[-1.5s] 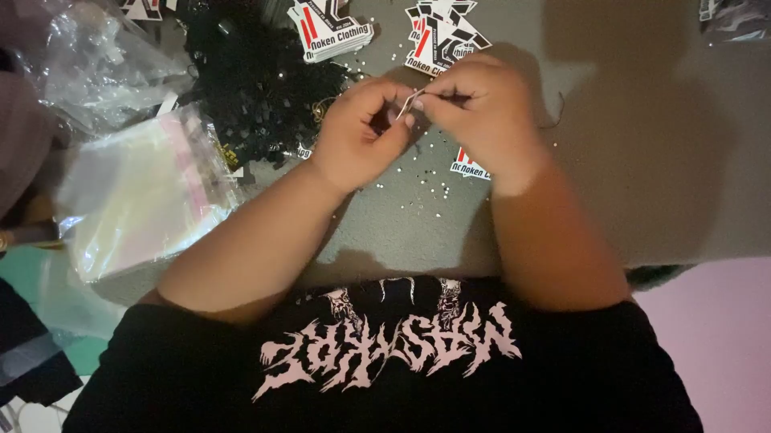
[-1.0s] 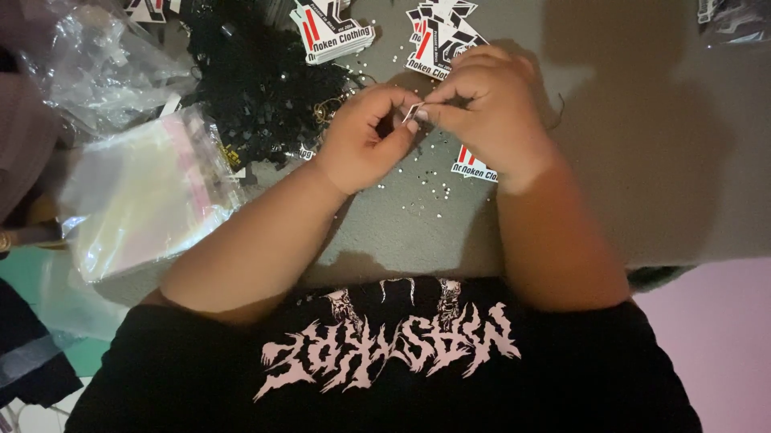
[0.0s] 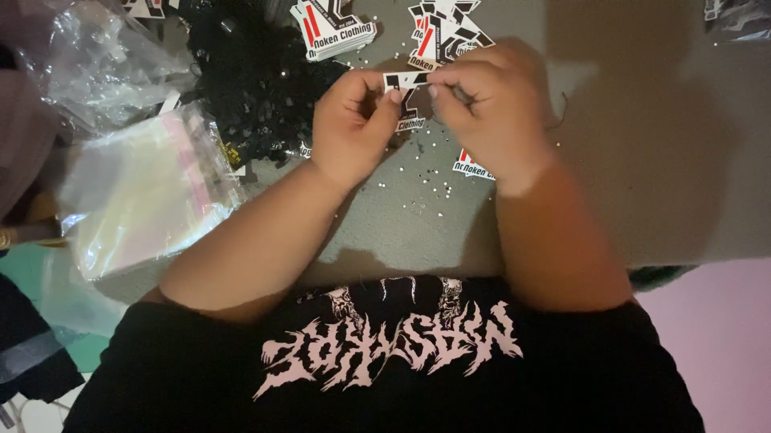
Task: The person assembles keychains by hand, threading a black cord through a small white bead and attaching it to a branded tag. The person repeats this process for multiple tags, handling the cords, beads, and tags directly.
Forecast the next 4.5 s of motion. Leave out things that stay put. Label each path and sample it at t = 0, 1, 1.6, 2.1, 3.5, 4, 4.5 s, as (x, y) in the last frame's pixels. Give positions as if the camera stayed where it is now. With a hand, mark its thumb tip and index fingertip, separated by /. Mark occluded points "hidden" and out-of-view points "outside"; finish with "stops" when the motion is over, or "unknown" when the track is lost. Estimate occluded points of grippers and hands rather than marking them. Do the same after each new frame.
Noken Clothing logo tag: (406, 100) (413, 119) (417, 123) (420, 136) (423, 128) (421, 128) (400, 130)
left hand: (396, 95)/(395, 89) (409, 119)/(419, 112) (412, 119)/(419, 110) (412, 130)/(414, 127) (413, 127)/(413, 119) (406, 126)/(407, 119) (391, 112)/(389, 120)
right hand: (436, 82)/(433, 80) (423, 107)/(436, 101) (422, 115)/(431, 108) (428, 118)/(424, 120) (441, 129)/(438, 126) (461, 120)/(437, 116) (466, 63)/(462, 75)

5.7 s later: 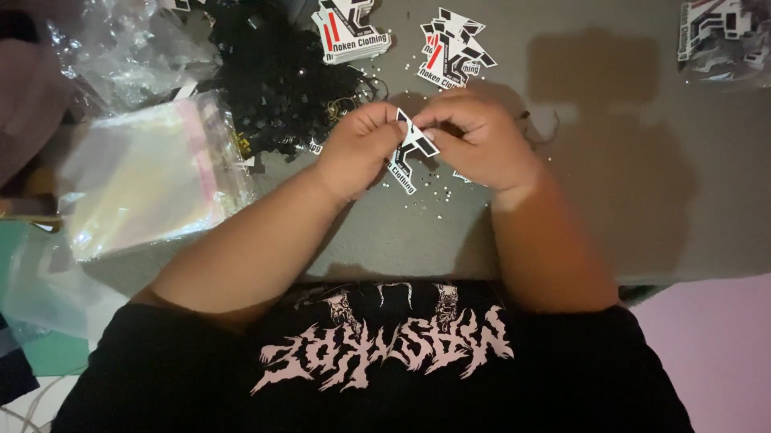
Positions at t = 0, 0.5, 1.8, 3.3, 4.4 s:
Noken Clothing logo tag: (407, 148) (405, 142) (421, 154) (419, 136) (417, 131)
thin black cord: hidden (420, 125) (437, 133) hidden hidden
left hand: (404, 127)/(408, 132) (403, 121)/(393, 136) (416, 136)/(413, 142) (412, 123)/(408, 132) (411, 110)/(389, 134)
right hand: (424, 133)/(413, 122) (430, 128)/(428, 119) (443, 125)/(444, 128) (418, 126)/(428, 135) (418, 180)/(434, 91)

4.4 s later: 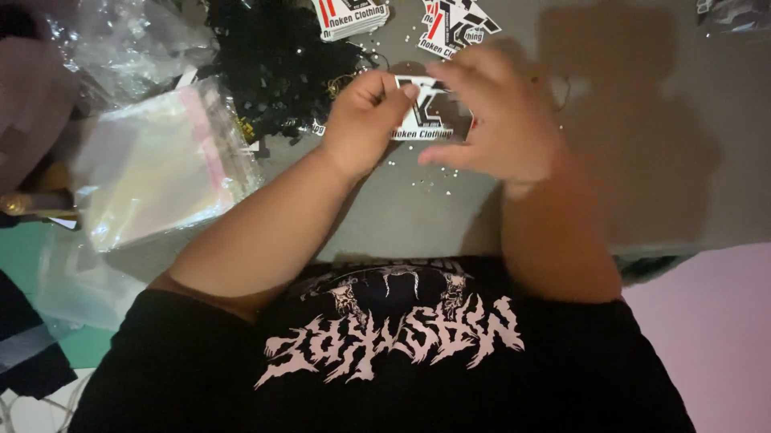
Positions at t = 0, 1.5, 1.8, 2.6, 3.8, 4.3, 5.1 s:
Noken Clothing logo tag: (417, 109) (470, 106) (519, 124) stops
Noken Clothing logo tag: (446, 29) (446, 29) (446, 29) (446, 29) (397, 79) (399, 113) (390, 105)
thin black cord: hidden hidden (433, 91) (425, 102) hidden hidden (412, 94)
left hand: (412, 88)/(389, 114) (390, 79)/(396, 78) (423, 93)/(429, 96) (414, 101)/(418, 111) (407, 68)/(420, 58) (404, 98)/(416, 123) (391, 91)/(397, 100)
right hand: (421, 161)/(434, 67) (440, 112)/(460, 84) (435, 97)/(446, 111) (507, 24)/(520, 36) (412, 102)/(411, 84) (540, 51)/(512, 66) (420, 109)/(413, 102)

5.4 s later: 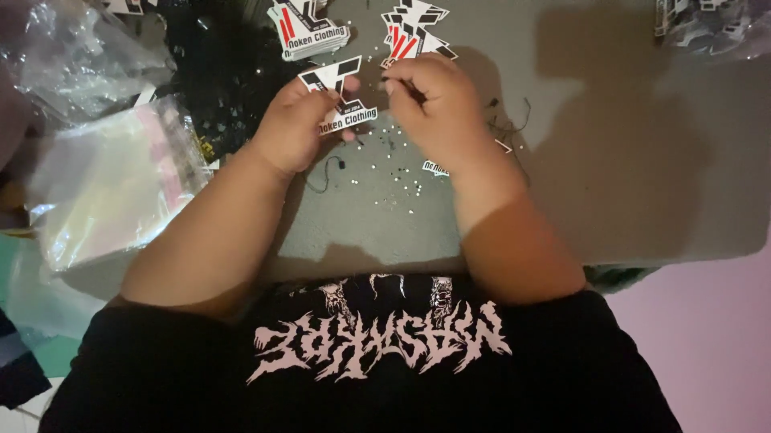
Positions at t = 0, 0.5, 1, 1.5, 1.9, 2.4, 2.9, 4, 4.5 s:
Noken Clothing logo tag: (336, 96) (362, 105) (362, 112) (368, 111) (365, 105) (362, 124) (365, 134) (365, 116) (385, 142)
thin black cord: (384, 79) (367, 90) (368, 90) (371, 97) hidden hidden hidden hidden hidden
left hand: (339, 92)/(356, 85) (364, 117)/(362, 83) (360, 114)/(363, 91) (363, 123)/(367, 92) (357, 104)/(356, 71) (358, 114)/(361, 86) (364, 125)/(368, 101) (343, 105)/(356, 104) (377, 133)/(368, 142)
right hand: (392, 84)/(384, 75) (377, 97)/(370, 86) (379, 92)/(370, 80) (380, 102)/(386, 107) (384, 96)/(386, 104) (379, 99)/(377, 113) (376, 113)/(375, 120) (386, 100)/(362, 88) (386, 102)/(373, 98)

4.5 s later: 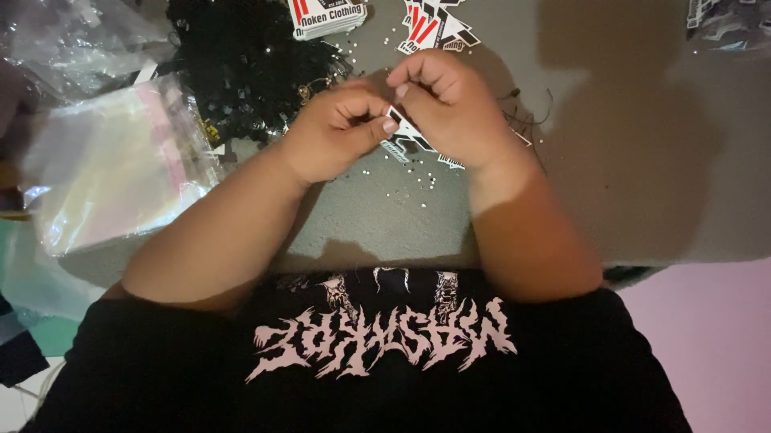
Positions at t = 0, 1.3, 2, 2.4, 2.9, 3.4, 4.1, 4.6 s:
Noken Clothing logo tag: (404, 133) (368, 110) (384, 129) (383, 131) (386, 135) (386, 120) (385, 104) (471, 77)
thin black cord: hidden (405, 80) (402, 108) hidden hidden hidden (410, 82) hidden
left hand: (395, 123)/(385, 132) (363, 88)/(353, 100) (383, 109)/(377, 117) (384, 108)/(378, 116) (386, 114)/(377, 121) (385, 105)/(378, 112) (376, 88)/(372, 90) (386, 89)/(391, 91)
right hand: (405, 90)/(392, 85) (458, 44)/(456, 32) (401, 108)/(406, 109) (395, 115)/(402, 123) (396, 119)/(401, 127) (386, 121)/(399, 110) (467, 63)/(460, 57) (465, 102)/(500, 38)

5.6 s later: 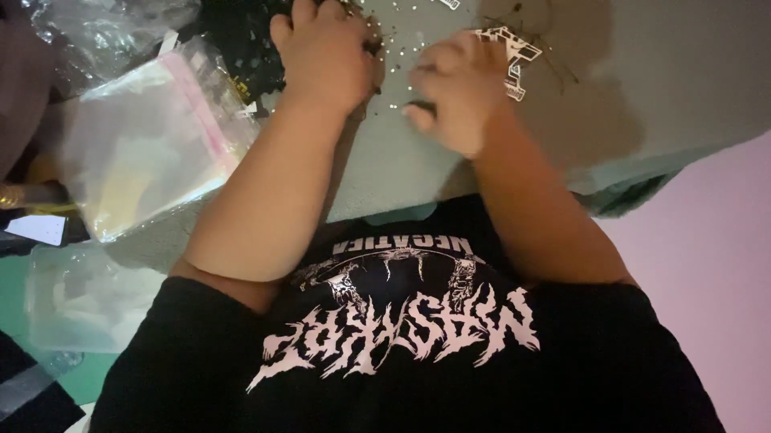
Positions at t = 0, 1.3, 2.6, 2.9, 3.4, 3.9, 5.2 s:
Noken Clothing logo tag: outside outside outside outside outside outside (407, 12)
thin black cord: hidden (442, 50) outside (394, 79) (403, 86) (382, 53) (379, 86)
left hand: (363, 60)/(363, 39) outside (342, 35)/(342, 42) (399, 109)/(423, 41) (403, 103)/(385, 93) (354, 36)/(367, 25) (365, 41)/(377, 38)
right hand: (409, 109)/(410, 75) (473, 39)/(524, 54) outside (402, 86)/(402, 91) (417, 88)/(414, 99) (455, 56)/(487, 22) (423, 57)/(433, 44)

